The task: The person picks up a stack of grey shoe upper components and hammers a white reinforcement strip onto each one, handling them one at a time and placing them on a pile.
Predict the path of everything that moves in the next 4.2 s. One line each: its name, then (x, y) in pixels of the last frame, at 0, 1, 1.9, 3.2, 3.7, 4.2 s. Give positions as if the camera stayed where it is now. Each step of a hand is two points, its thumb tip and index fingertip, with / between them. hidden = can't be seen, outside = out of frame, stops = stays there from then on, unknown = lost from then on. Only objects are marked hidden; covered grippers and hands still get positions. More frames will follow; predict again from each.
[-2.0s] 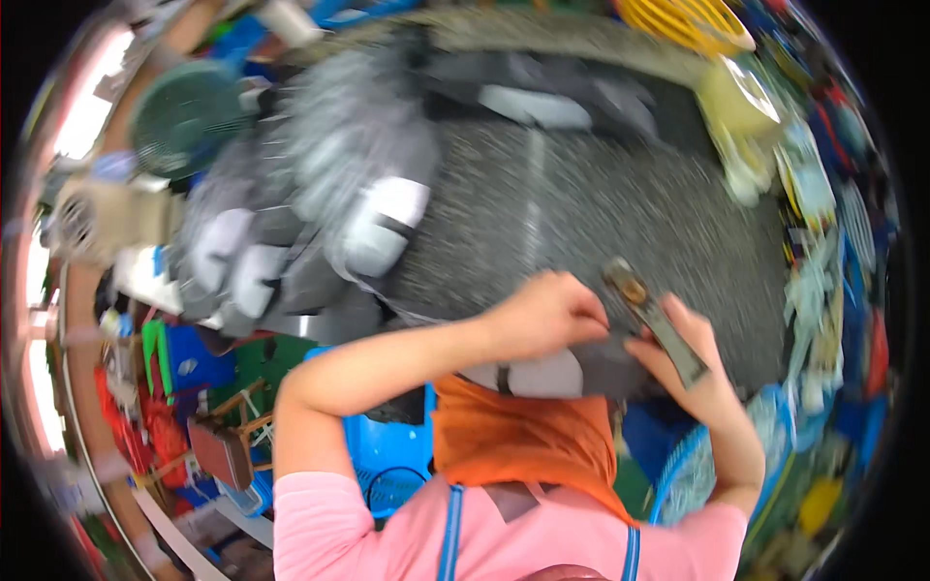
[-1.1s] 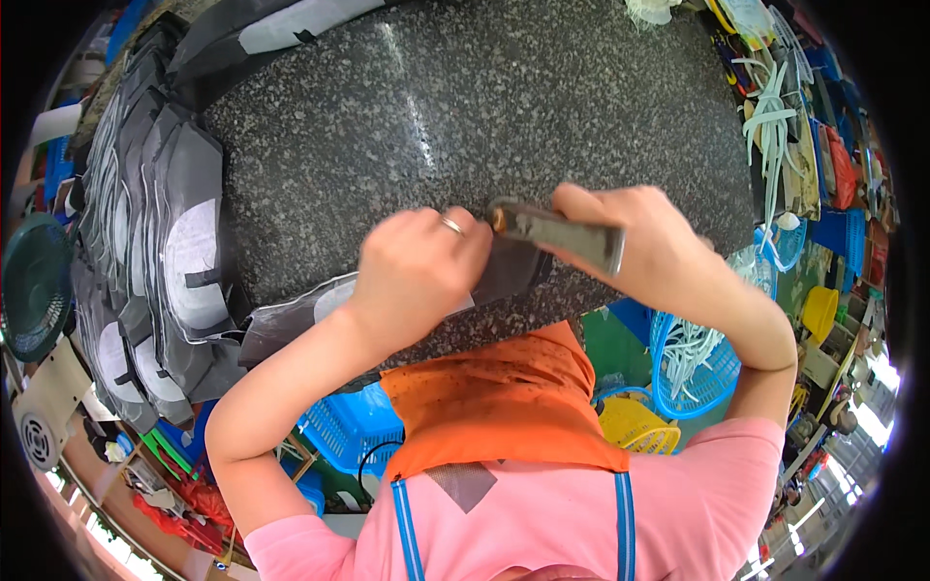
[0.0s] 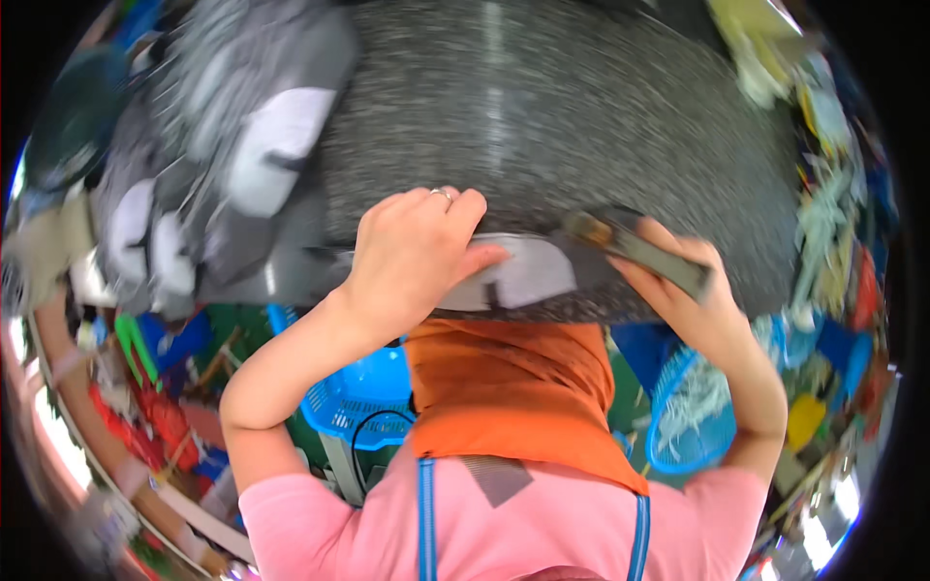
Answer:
metal hammer with wooden handle: (634, 250) (647, 253) (577, 277) (558, 273) (500, 294) (752, 207)
grey shoe upper with white patch: (487, 273) (544, 273) (542, 266) (561, 243) (577, 221) outside
left hand: (471, 250)/(459, 230) (515, 262)/(542, 237) (482, 259)/(496, 248) (440, 274)/(455, 255) (444, 290)/(444, 270) (552, 3)/outside
right hand: (621, 267)/(632, 257) (644, 258)/(661, 246) (584, 278)/(569, 244) (543, 279)/(566, 266) (507, 286)/(537, 267) (704, 204)/(706, 196)

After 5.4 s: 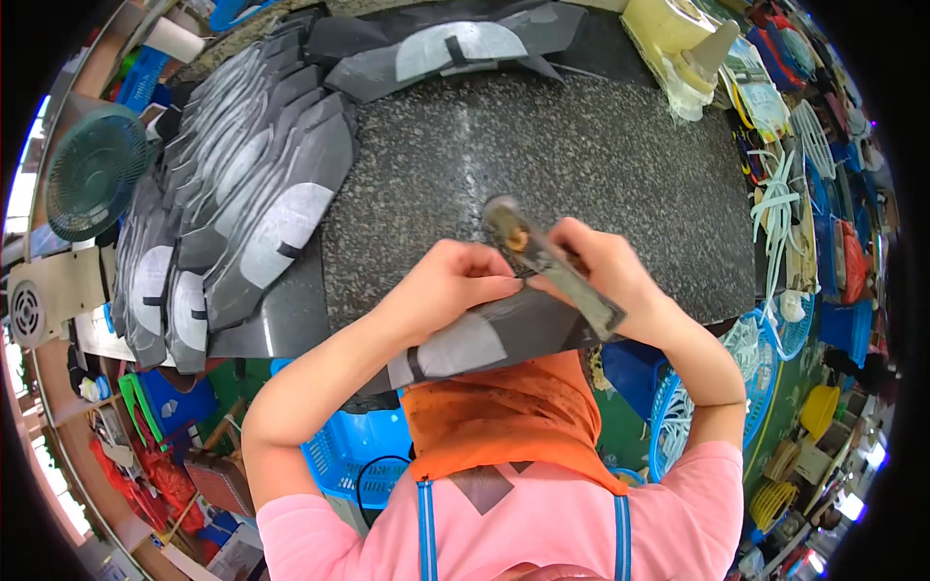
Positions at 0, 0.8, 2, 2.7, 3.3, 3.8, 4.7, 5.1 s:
metal hammer with wooden handle: (552, 264) (587, 279) (604, 260) (564, 282) (501, 318) (454, 326) (681, 203) (664, 188)
grey shoe upper with white patch: (429, 352) (446, 317) (532, 292) (512, 304) (485, 309) (471, 319) (465, 33) (460, 18)
loose bundle of dark grey shoe uppers: (436, 23) hidden hidden hidden hidden hidden outside outside
left hand: (508, 291)/(503, 288) (498, 295)/(508, 277) (520, 277)/(531, 262) (471, 298)/(478, 286) (416, 327)/(417, 316) (382, 337)/(378, 323) (438, 69)/(448, 16) (405, 62)/(429, 13)
right hand: (540, 278)/(548, 252) (585, 286)/(603, 270) (598, 273)/(607, 256) (547, 297)/(533, 281) (495, 324)/(505, 304) (446, 334)/(472, 313) (654, 207)/(661, 197) (646, 199)/(646, 199)

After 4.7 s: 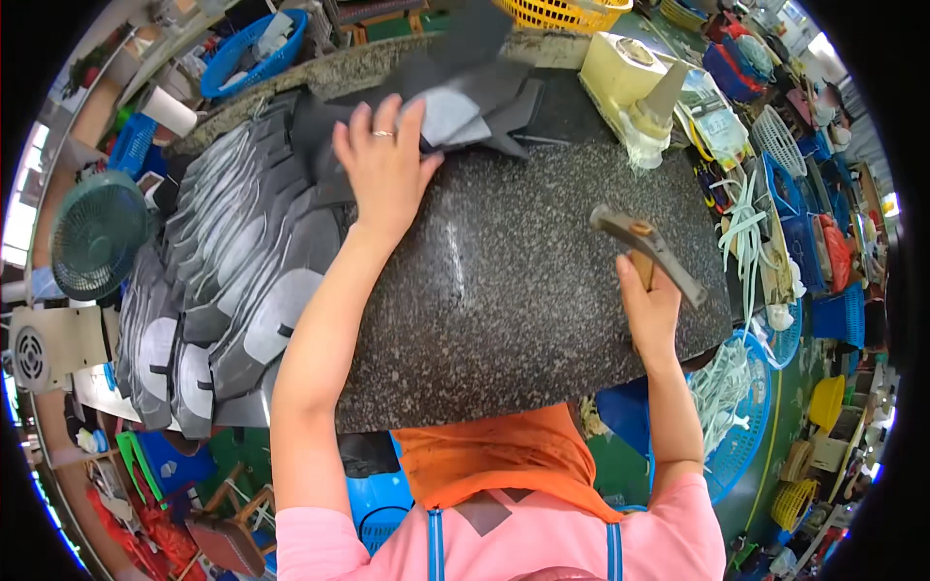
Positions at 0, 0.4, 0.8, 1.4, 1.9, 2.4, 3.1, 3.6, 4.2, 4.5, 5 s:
metal hammer with wooden handle: (645, 250) (628, 238) (586, 245) (514, 272) (426, 342) (572, 333) (581, 351) (589, 341) (595, 321) (586, 331) (554, 344)
grey shoe upper with white patch: (433, 119) (429, 105) (450, 100) (468, 131) (468, 131) (468, 131) (468, 131) hidden hidden hidden hidden
grey shoe upper with white patch: (279, 314) (279, 314) (279, 314) (281, 320) (362, 392) (451, 381) (459, 386) (469, 398) (521, 368) (520, 358) (510, 375)
loose bundle of dark grey shoe uppers: (443, 84) (420, 87) (442, 78) (395, 92) stops
left hand: (412, 151)/(417, 101) (381, 147)/(399, 101) (473, 126)/(473, 84) (309, 306)/(284, 276) (392, 367)/(388, 338) (515, 335)/(516, 326) (499, 365)/(509, 349) (495, 354)/(474, 350) (505, 351)/(516, 332) (499, 341)/(513, 324) (462, 365)/(469, 355)
right hand: (619, 259)/(626, 247) (611, 252)/(612, 252) (576, 266)/(577, 256) (506, 291)/(507, 276) (423, 352)/(421, 321) (574, 335)/(578, 315) (590, 347)/(591, 337) (579, 354)/(589, 340) (583, 330)/(594, 317) (578, 335)/(587, 322) (530, 361)/(551, 344)

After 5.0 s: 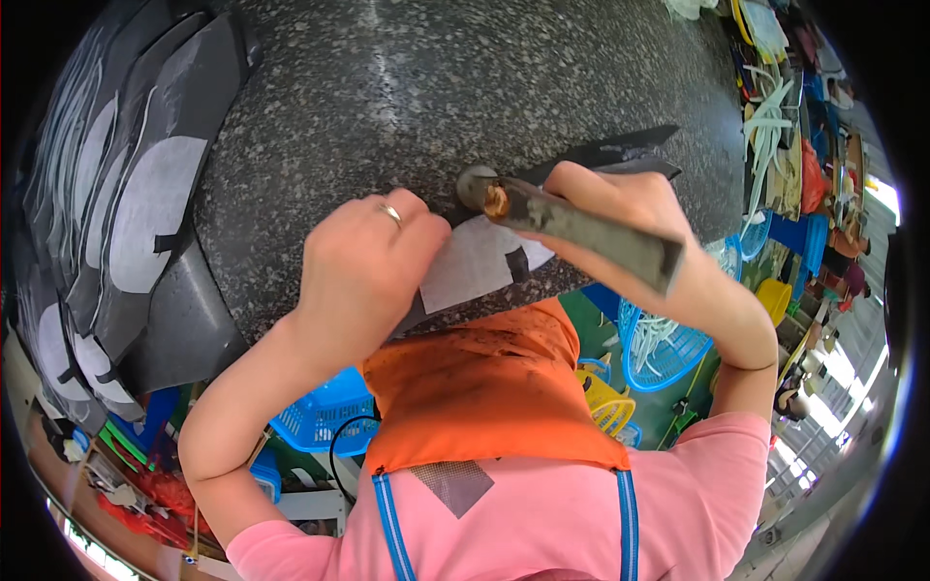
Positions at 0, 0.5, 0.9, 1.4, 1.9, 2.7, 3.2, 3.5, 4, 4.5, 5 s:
metal hammer with wooden handle: (567, 224) (464, 304) (435, 323) (395, 290) (750, 166) (194, 242) (267, 319) (500, 241) (633, 201) (587, 230) (645, 183)
grey shoe upper with white patch: (491, 257) (493, 237) (481, 241) (482, 233) outside outside stops
grey shoe upper with white patch: (154, 215) (154, 215) (154, 215) (154, 215) (154, 215) (149, 150) (300, 244) (459, 333) (446, 262) (428, 271) (506, 253)
left hand: (420, 245)/(431, 233) (354, 289)/(366, 274) (328, 304)/(328, 294) (346, 329)/(342, 307) outside (183, 214)/(174, 166) (171, 138)/(141, 106) (453, 212)/(475, 194) (508, 204)/(530, 179) (473, 228)/(498, 212) (518, 181)/(498, 175)
right hand: (531, 247)/(561, 222) (462, 281)/(473, 250) (433, 304)/(457, 277) (401, 291)/(411, 259) (712, 151)/(727, 122) (224, 249)/(208, 218) (328, 320)/(316, 284) (528, 252)/(520, 217) (625, 223)/(629, 205) (597, 224)/(608, 208) (621, 203)/(625, 182)

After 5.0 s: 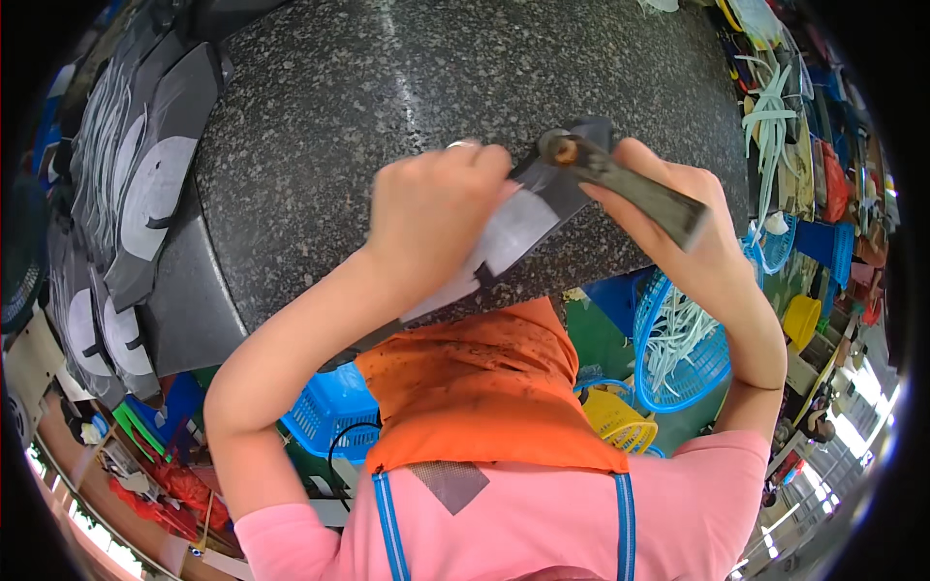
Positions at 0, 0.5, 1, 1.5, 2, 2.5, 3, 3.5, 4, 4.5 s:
metal hammer with wooden handle: (622, 182) (619, 186) (556, 230) (482, 250) (418, 312) (368, 301) (673, 110) (552, 106) (406, 314) (590, 234)
grey shoe upper with white patch: (477, 256) (491, 227) (467, 247) (446, 260) (433, 256) (425, 274) (470, 215) outside stops
grey shoe upper with white patch: (155, 198) (155, 198) (155, 198) (155, 198) (155, 198) (155, 198) (155, 198) (171, 236) (320, 352) (410, 276)
grey shoe upper with white patch: hidden hidden hidden hidden hidden hidden hidden (166, 181) (214, 219) (183, 213)
fanned stack of grey shoe uppers: (108, 145) (108, 145) (108, 145) (108, 145) (108, 145) (108, 145) (108, 145) (127, 139) (131, 150) (134, 141)
left hand: (496, 189)/(477, 184) (481, 195)/(495, 178) (420, 227)/(433, 201) (378, 253)/(383, 244) (328, 298)/(331, 286) (322, 315)/(311, 308) (474, 264)/(489, 183) (215, 186)/(188, 178) (243, 230)/(221, 212) (479, 211)/(481, 194)
right hand: (597, 204)/(601, 182) (598, 191)/(595, 163) (538, 228)/(561, 209) (465, 254)/(478, 231) (404, 303)/(435, 270) (355, 304)/(392, 272) (613, 118)/(621, 99) (507, 126)/(518, 94) (415, 305)/(414, 270) (604, 251)/(609, 217)

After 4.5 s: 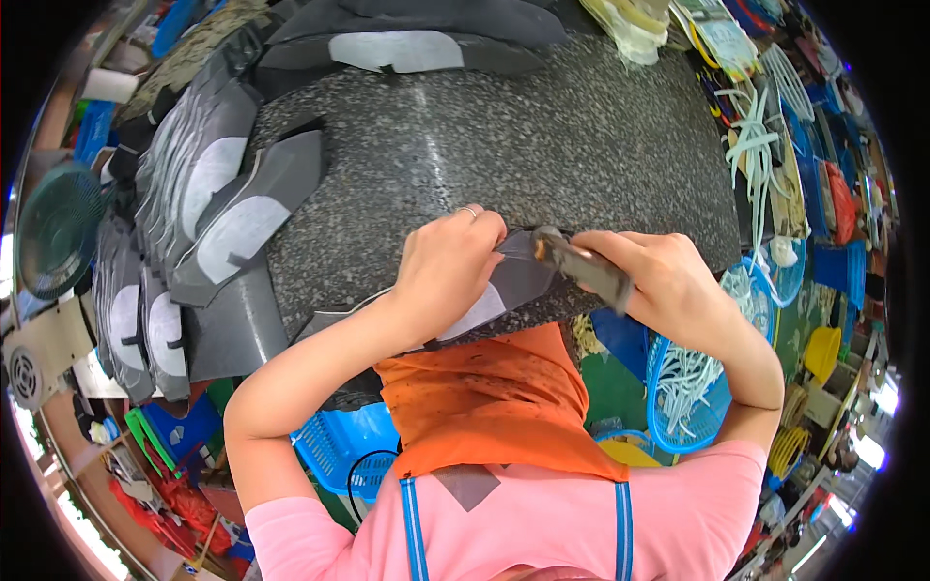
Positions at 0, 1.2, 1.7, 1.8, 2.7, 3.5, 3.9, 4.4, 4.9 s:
metal hammer with wooden handle: (581, 267) (590, 238) (607, 230) (607, 231) (578, 246) (470, 312) (445, 322) (409, 325) (659, 214)
grey shoe upper with white patch: (433, 302) (457, 318) (501, 281) (501, 282) (497, 269) (472, 278) (463, 285) (475, 267) (452, 74)
left hand: (492, 256)/(494, 242) (468, 267)/(458, 260) (482, 256)/(480, 246) (475, 253)/(472, 247) (469, 253)/(483, 229) (403, 307)/(405, 300) (376, 324)/(379, 311) (373, 336)/(366, 316) (431, 119)/(457, 63)
right hand: (593, 281)/(596, 252) (573, 264)/(589, 245) (600, 237)/(612, 227) (604, 245)/(613, 223) (572, 256)/(578, 240) (486, 300)/(456, 277) (437, 319)/(465, 293) (440, 312)/(453, 293) (573, 240)/(584, 212)

